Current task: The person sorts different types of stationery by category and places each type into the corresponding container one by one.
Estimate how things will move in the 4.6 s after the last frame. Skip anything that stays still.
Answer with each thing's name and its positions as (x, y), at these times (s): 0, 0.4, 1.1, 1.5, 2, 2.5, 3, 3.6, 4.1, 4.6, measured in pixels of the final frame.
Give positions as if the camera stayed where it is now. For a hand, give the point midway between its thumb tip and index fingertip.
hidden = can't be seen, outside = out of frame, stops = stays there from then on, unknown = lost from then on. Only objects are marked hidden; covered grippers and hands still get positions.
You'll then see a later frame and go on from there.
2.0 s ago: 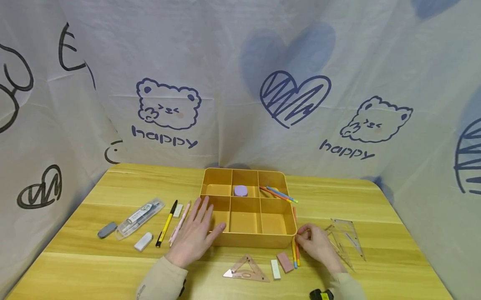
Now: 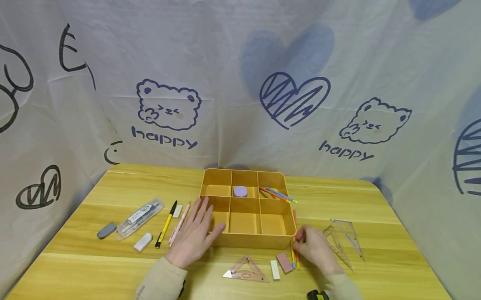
orange-red pencil with yellow end: (297, 240) (297, 243) (298, 241) (300, 226) (307, 216) (312, 208) (315, 204) (317, 204) (310, 205) (296, 204)
right hand: (292, 238) (293, 240) (293, 235) (297, 224) (303, 214) (306, 209) (314, 206) (318, 207) (313, 208) (302, 207)

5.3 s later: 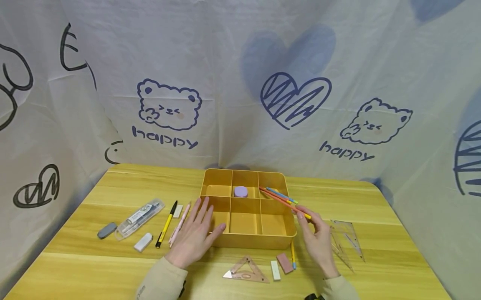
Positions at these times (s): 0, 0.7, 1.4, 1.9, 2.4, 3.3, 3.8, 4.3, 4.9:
orange-red pencil with yellow end: (286, 203) (275, 196) stops
right hand: (293, 207) (293, 206) (292, 227) (290, 232) (289, 233) (289, 237) (290, 239) (289, 240) (291, 243)

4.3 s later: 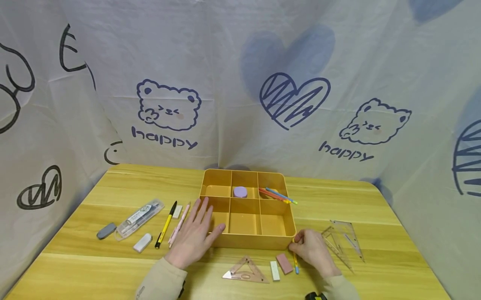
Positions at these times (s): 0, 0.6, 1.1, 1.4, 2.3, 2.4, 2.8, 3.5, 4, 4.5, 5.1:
yellow pencil with blue end: (294, 246) (295, 246) (297, 242) (296, 241) (307, 216) (308, 215) (314, 210) (318, 204) (316, 201) (309, 205) (304, 208)
right hand: (289, 240) (291, 243) (290, 241) (290, 240) (299, 217) (299, 216) (304, 211) (310, 209) (311, 207) (307, 208) (303, 211)

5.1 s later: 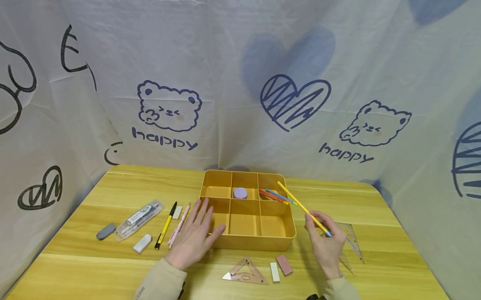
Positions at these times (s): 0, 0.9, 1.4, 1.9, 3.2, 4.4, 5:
yellow pencil with blue end: (304, 209) (294, 208) (289, 206) (283, 203) (274, 198) stops
right hand: (303, 212) (297, 207) (293, 205) (288, 204) (288, 209) (288, 214) (287, 214)

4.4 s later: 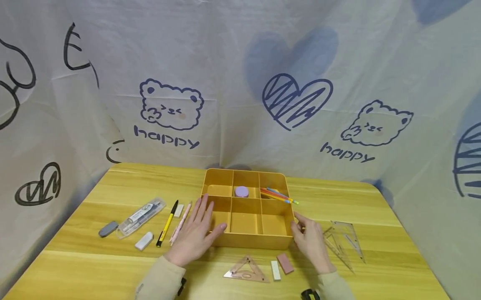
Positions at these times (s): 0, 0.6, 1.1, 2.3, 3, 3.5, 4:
pink pen: (181, 223) (181, 223) (181, 223) (183, 219) (180, 207) (178, 199) (177, 191)
left hand: (218, 209) (196, 197) (182, 216) (182, 225) (181, 218) (183, 209) (179, 197)

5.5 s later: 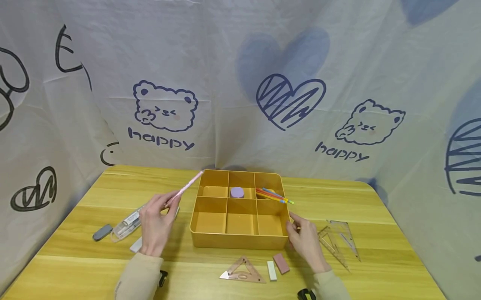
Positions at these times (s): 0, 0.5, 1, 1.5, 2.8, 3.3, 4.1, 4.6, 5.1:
pink pen: (182, 191) (191, 191) (196, 192) (199, 194) (210, 191) stops
left hand: (181, 193) (194, 188) (201, 189) (204, 191) (165, 222) (165, 226) (165, 227) (165, 226) (165, 223)

